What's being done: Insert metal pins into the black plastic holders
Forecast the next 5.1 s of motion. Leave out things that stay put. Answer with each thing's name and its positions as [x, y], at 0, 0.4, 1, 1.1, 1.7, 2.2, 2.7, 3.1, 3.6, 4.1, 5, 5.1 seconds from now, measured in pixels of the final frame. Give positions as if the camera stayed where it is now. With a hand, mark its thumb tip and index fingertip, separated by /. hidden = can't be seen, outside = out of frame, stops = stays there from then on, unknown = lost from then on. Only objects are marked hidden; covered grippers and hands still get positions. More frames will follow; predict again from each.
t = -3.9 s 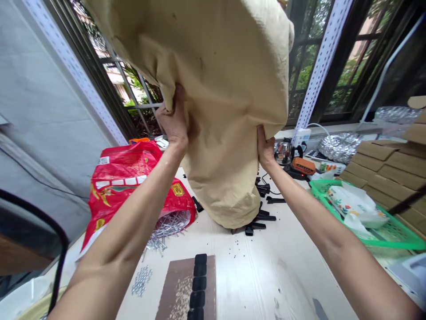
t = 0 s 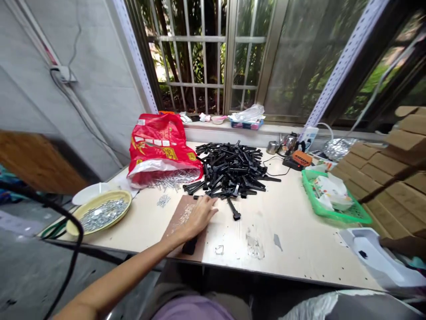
pile of black plastic holders: [231, 169] [231, 169] [228, 162] [229, 161] [224, 159] [224, 159] [224, 159] [224, 159] [224, 159] [222, 158] [216, 157] [216, 157]
bunch of black plastic holders: hidden hidden hidden hidden [201, 186] [177, 186] [211, 191] [200, 181] [188, 182] [167, 185] [157, 190] [157, 190]
left hand: [217, 209]/[220, 200] [196, 199]/[197, 191] [200, 188]/[200, 188] [200, 186]/[201, 186] [187, 183]/[188, 177] [187, 184]/[189, 186] [207, 191]/[209, 191] [207, 180]/[209, 181] [196, 180]/[198, 181] [178, 186]/[176, 188] [164, 192]/[166, 189] [166, 194]/[166, 191]

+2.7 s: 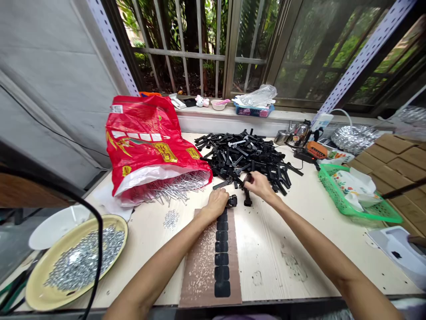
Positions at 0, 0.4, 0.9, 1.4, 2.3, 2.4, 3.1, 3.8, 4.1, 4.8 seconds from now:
bunch of black plastic holders: [230, 201] [220, 193] [204, 196] [178, 205] [164, 214] [163, 212] [163, 211] [178, 210] [176, 215] [156, 209]
thin metal pin: hidden hidden hidden hidden [203, 187] [205, 180] [181, 187] [187, 178] [178, 192] hidden
left hand: [225, 200]/[228, 201] [231, 192]/[230, 190] [216, 193]/[215, 192] [193, 205]/[189, 205] [176, 217]/[176, 209] [178, 218]/[176, 211] [179, 217]/[175, 211] [184, 221]/[180, 213] [182, 226]/[178, 218] [174, 212]/[172, 209]
right hand: [247, 182]/[248, 181] [236, 199]/[234, 197] [239, 194]/[235, 190] [214, 191]/[210, 183] [207, 187]/[207, 188] [209, 180]/[208, 181] [188, 189]/[191, 188] [199, 176]/[195, 177] [185, 186]/[183, 190] unknown

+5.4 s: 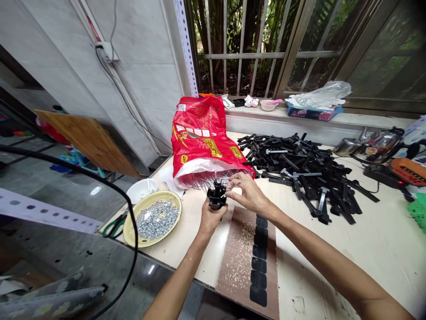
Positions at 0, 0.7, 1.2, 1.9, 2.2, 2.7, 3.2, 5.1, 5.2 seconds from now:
bunch of black plastic holders: [216, 196] [206, 196] [217, 194] [204, 194] [211, 191] [220, 190] [238, 189] [254, 174] [254, 173]
thin metal pin: hidden [228, 191] [224, 177] hidden hidden hidden hidden hidden hidden
thin metal pin: hidden hidden hidden [228, 193] [230, 173] [226, 182] hidden hidden hidden
left hand: [228, 205]/[223, 198] [220, 202]/[215, 200] [219, 207]/[217, 194] [217, 201]/[213, 200] [220, 202]/[215, 195] [228, 202]/[224, 195] [240, 196]/[244, 194] [269, 181]/[262, 173] [269, 181]/[261, 172]
right hand: [225, 194]/[228, 192] [234, 191]/[233, 193] [231, 179]/[231, 180] [236, 194]/[235, 194] [246, 171]/[241, 172] [234, 181]/[227, 185] [241, 184]/[230, 181] [252, 199]/[253, 168] [254, 198]/[255, 168]

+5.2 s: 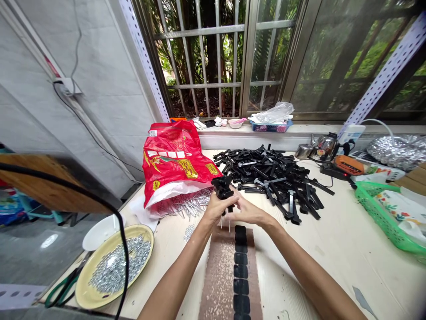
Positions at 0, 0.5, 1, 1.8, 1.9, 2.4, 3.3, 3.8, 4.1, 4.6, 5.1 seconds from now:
bunch of black plastic holders: [224, 190] [246, 203] hidden hidden hidden hidden hidden hidden hidden hidden hidden
black plastic holder with pin: hidden hidden [257, 232] [252, 227] [250, 231] [250, 235] [256, 238] [266, 240] [272, 230] [270, 248] [274, 268]
left hand: [237, 196]/[231, 188] [245, 213]/[247, 195] [267, 238]/[284, 230] [201, 230]/[201, 234] [204, 228]/[204, 231] [215, 227]/[216, 229] [221, 231]/[221, 230] [231, 238]/[233, 233] [224, 233]/[223, 223] stops
right hand: [225, 216]/[224, 185] [262, 198]/[260, 194] [247, 221]/[244, 215] [237, 226]/[234, 224] [232, 229]/[226, 224] [227, 233]/[220, 228] [231, 236]/[229, 235] [244, 239]/[243, 238] [253, 240]/[252, 241] [251, 260]/[248, 268] [252, 275]/[251, 281]

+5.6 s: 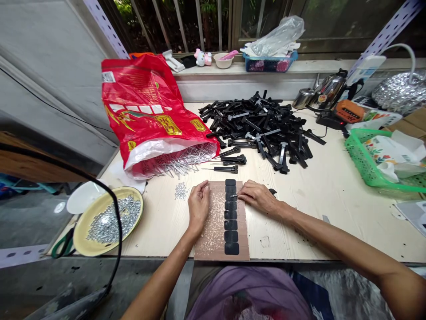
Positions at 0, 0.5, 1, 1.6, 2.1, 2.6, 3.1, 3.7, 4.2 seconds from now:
black plastic holder with pin: [258, 194] [277, 183] stops
black plastic holder with pin: [226, 169] [225, 170] [225, 168] [232, 188] [235, 192] [238, 192] [242, 191] stops
left hand: [208, 187]/[208, 182] [182, 188]/[185, 184] [190, 190]/[192, 192] [196, 184]/[198, 184] [199, 187]/[202, 190] [202, 189]/[204, 194] [208, 190]/[208, 194] stops
right hand: [239, 197]/[237, 198] [219, 174]/[222, 175] [213, 170]/[209, 170] [213, 188]/[205, 184] [213, 190]/[214, 190] [215, 191]/[218, 193] [219, 192]/[220, 193] stops

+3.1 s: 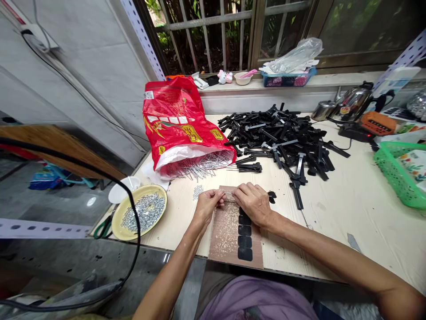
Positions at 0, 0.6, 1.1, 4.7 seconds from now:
black plastic holder with pin: [258, 196] [259, 198] [258, 199] [317, 199]
right hand: [236, 194]/[237, 196] [237, 194]/[239, 196] [236, 195]/[239, 195] [242, 168]/[243, 169]

